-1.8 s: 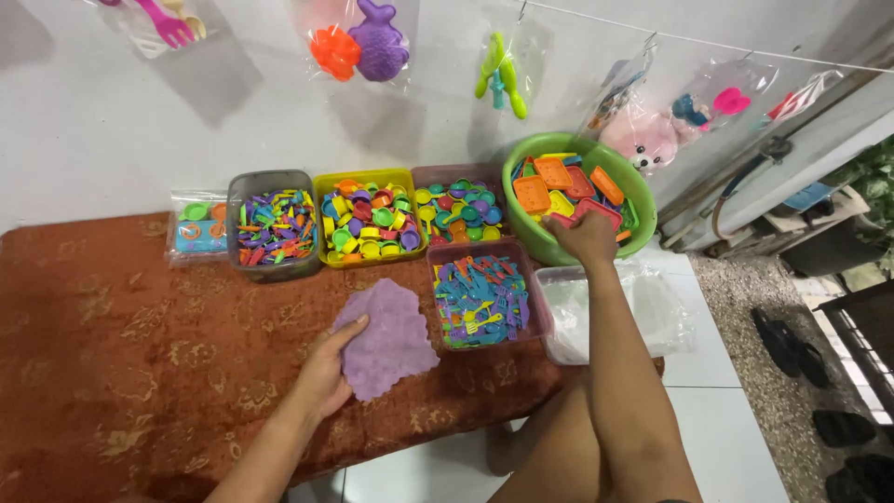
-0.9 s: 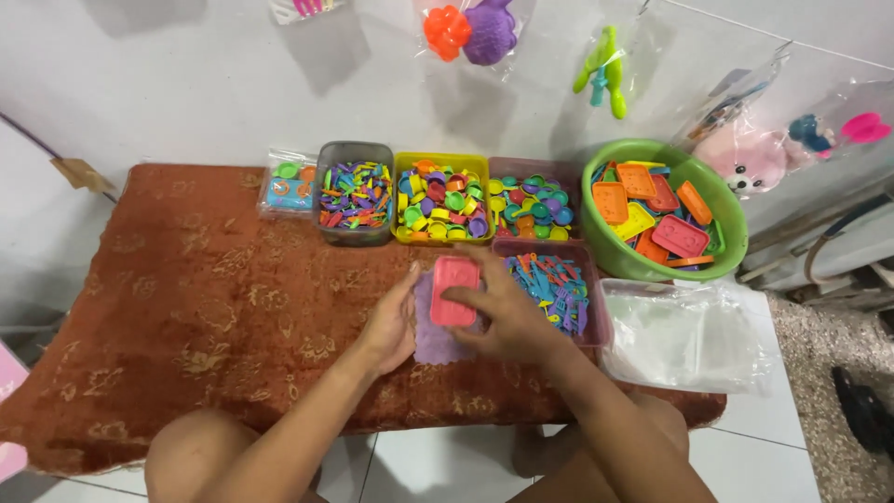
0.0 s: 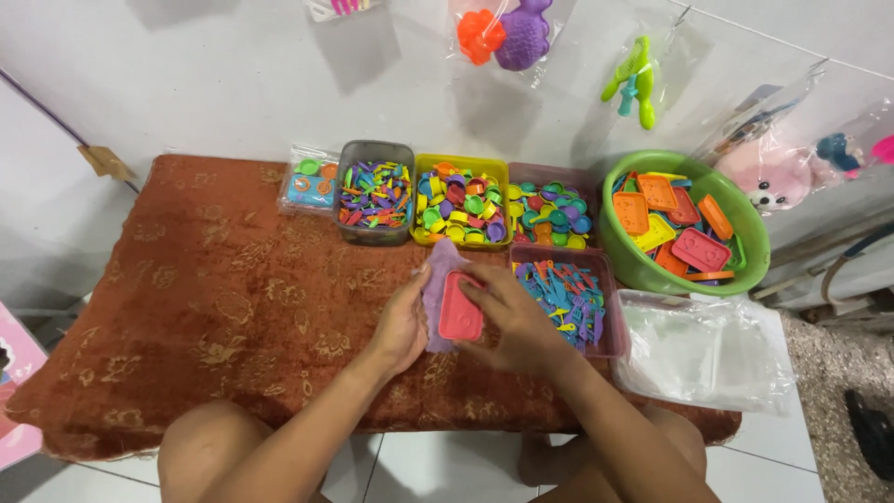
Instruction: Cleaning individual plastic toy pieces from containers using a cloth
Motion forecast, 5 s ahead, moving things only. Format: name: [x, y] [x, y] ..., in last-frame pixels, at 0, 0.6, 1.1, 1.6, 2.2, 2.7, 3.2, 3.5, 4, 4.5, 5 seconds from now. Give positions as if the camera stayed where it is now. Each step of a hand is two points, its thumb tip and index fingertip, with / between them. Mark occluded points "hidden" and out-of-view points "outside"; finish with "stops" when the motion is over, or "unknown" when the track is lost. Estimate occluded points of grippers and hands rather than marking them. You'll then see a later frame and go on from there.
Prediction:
purple cloth: [439, 295] [448, 318] [440, 334] [441, 305] [444, 316] [443, 330] [434, 289] [446, 282] [477, 283] [466, 273] [467, 270]
pink toy stove: [462, 307] [477, 289] [458, 304] [469, 299] [475, 284] [467, 292] [446, 309] [451, 312] [460, 293] [454, 298] [452, 303]
left hand: [430, 259]/[450, 262] [446, 259]/[466, 276] [451, 259]/[458, 259] [418, 264]/[454, 267] [448, 266]/[442, 294] [436, 284]/[467, 281] [449, 296]/[445, 287] [462, 302]/[451, 292] [459, 293]/[434, 247] [461, 322]/[453, 265] [459, 301]/[447, 268]
right hand: [448, 344]/[456, 283] [461, 320]/[476, 258] [446, 340]/[453, 275] [459, 333]/[465, 266] [461, 321]/[479, 254] [451, 330]/[467, 262] [437, 361]/[452, 265] [472, 298]/[460, 307] [473, 287]/[488, 292] [475, 283]/[483, 321] [473, 290]/[485, 333]

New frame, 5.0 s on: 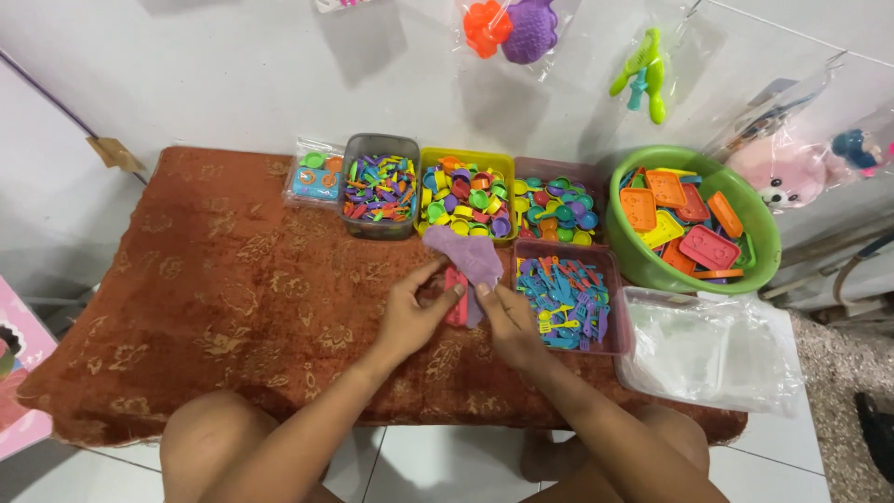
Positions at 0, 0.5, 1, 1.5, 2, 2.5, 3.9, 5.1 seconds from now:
purple cloth: [471, 263] [465, 260] [468, 259] [467, 263] [459, 284] [461, 286] [457, 266] [462, 268]
pink toy stove: [455, 296] [454, 285] [453, 284] [444, 288] [430, 277] [422, 266] [445, 299] [449, 301]
left hand: [463, 294]/[451, 261] [453, 280]/[439, 251] [440, 275]/[440, 252] [431, 262]/[446, 254] [420, 258]/[418, 254] [410, 253]/[405, 253] [429, 274]/[446, 269] [435, 270]/[447, 257]
right hand: [477, 283]/[489, 326] [467, 289]/[478, 329] [464, 287]/[484, 325] [465, 302]/[465, 319] [454, 317]/[479, 342] [448, 321]/[473, 342] [465, 300]/[471, 330] [458, 304]/[482, 333]

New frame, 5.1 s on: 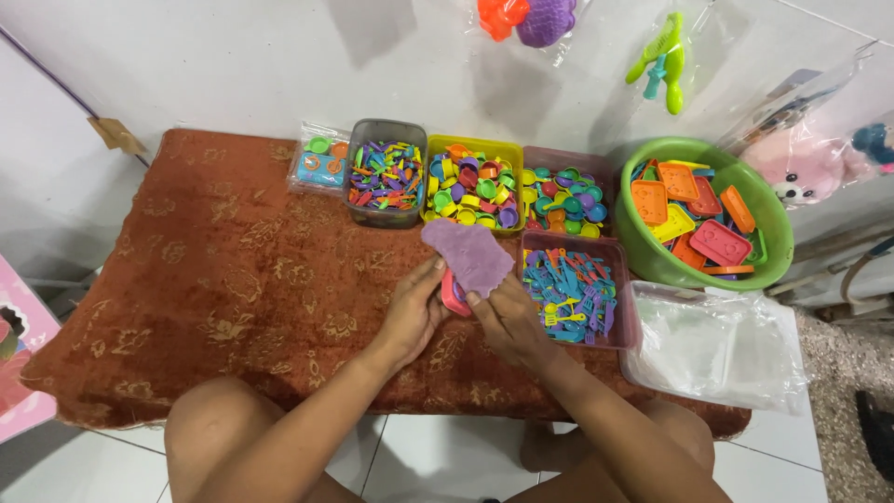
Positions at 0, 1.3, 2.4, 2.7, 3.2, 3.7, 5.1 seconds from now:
purple cloth: [471, 257] [475, 267] [481, 262] [473, 266] [471, 268] [457, 275] [476, 266]
pink toy stove: [455, 291] [450, 279] [458, 291] [449, 291] [446, 290] [436, 288] [449, 273]
left hand: [442, 259]/[454, 246] [434, 259]/[444, 247] [447, 270]/[460, 264] [439, 259]/[456, 267] [438, 259]/[454, 261] [422, 256]/[443, 259] [437, 259]/[442, 242]
right hand: [465, 294]/[489, 323] [468, 292]/[492, 322] [475, 286]/[487, 312] [464, 299]/[493, 326] [464, 301]/[489, 331] [443, 314]/[481, 345] [469, 286]/[488, 321]

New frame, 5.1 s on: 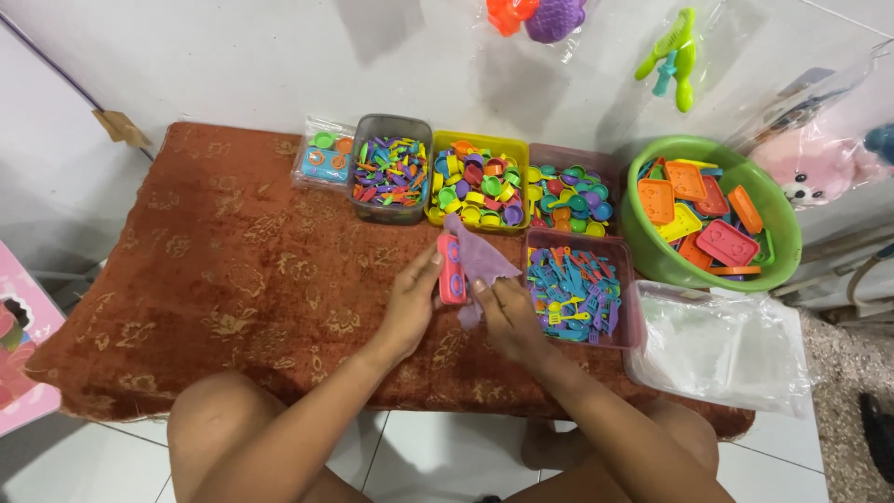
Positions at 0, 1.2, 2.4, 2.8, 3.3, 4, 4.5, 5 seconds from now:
left hand: [442, 255]/[446, 237] [471, 299]/[478, 250] [453, 270]/[462, 250] [454, 270]/[462, 252] [434, 255]/[450, 240] [423, 250]/[438, 233] [407, 250]/[440, 236] [412, 259]/[445, 240]
right hand: [473, 281]/[491, 317] [480, 275]/[506, 310] [475, 278]/[495, 318] [483, 284]/[485, 316] [481, 288]/[472, 308] [466, 292]/[492, 324] [484, 287]/[481, 300] [489, 280]/[480, 296]

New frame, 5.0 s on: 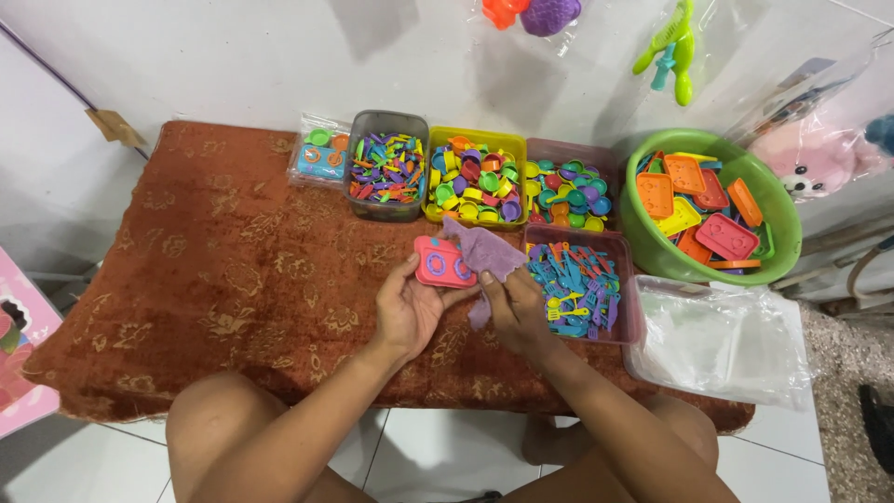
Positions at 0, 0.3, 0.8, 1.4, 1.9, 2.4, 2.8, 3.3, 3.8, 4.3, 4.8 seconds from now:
pink toy stove: [444, 263] [450, 270] [461, 279] [460, 272] [455, 267] [459, 263] [459, 276] [460, 273] [456, 271] [462, 274] [463, 274]
left hand: [409, 255]/[443, 236] [433, 266]/[457, 248] [454, 283]/[460, 251] [476, 284]/[458, 252] [479, 300]/[447, 235] [480, 304]/[451, 229] [470, 283]/[459, 241] [476, 296]/[456, 239] [466, 297]/[451, 243] [465, 299]/[472, 245] [485, 304]/[458, 241]
right hand: [488, 276]/[478, 291] [481, 283]/[474, 302] [484, 271]/[493, 306] [481, 278]/[499, 317] [486, 273]/[497, 315] stops

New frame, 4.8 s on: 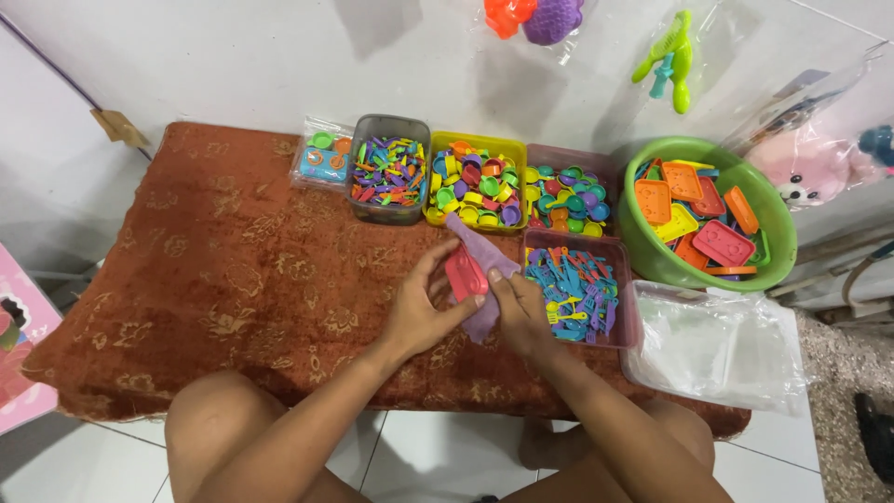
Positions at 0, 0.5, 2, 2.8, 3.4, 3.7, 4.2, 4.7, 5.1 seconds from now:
pink toy stove: [465, 275] [458, 277] [449, 267] [470, 281] [470, 281] [455, 274] [459, 284] [452, 280] [452, 286]
left hand: [487, 305]/[460, 243] [452, 272]/[463, 248] [443, 255]/[462, 256] [485, 318]/[456, 246] [489, 314]/[466, 240] [465, 293]/[455, 245] [451, 273]/[458, 254] [439, 263]/[452, 252] [440, 267]/[454, 255]
right hand: [497, 272]/[498, 311] [479, 280]/[497, 312] [461, 294]/[492, 331] [490, 279]/[510, 318] [480, 275]/[495, 317] [481, 277]/[498, 319] [476, 278]/[497, 314] [479, 277]/[495, 311] [473, 287]/[493, 320]

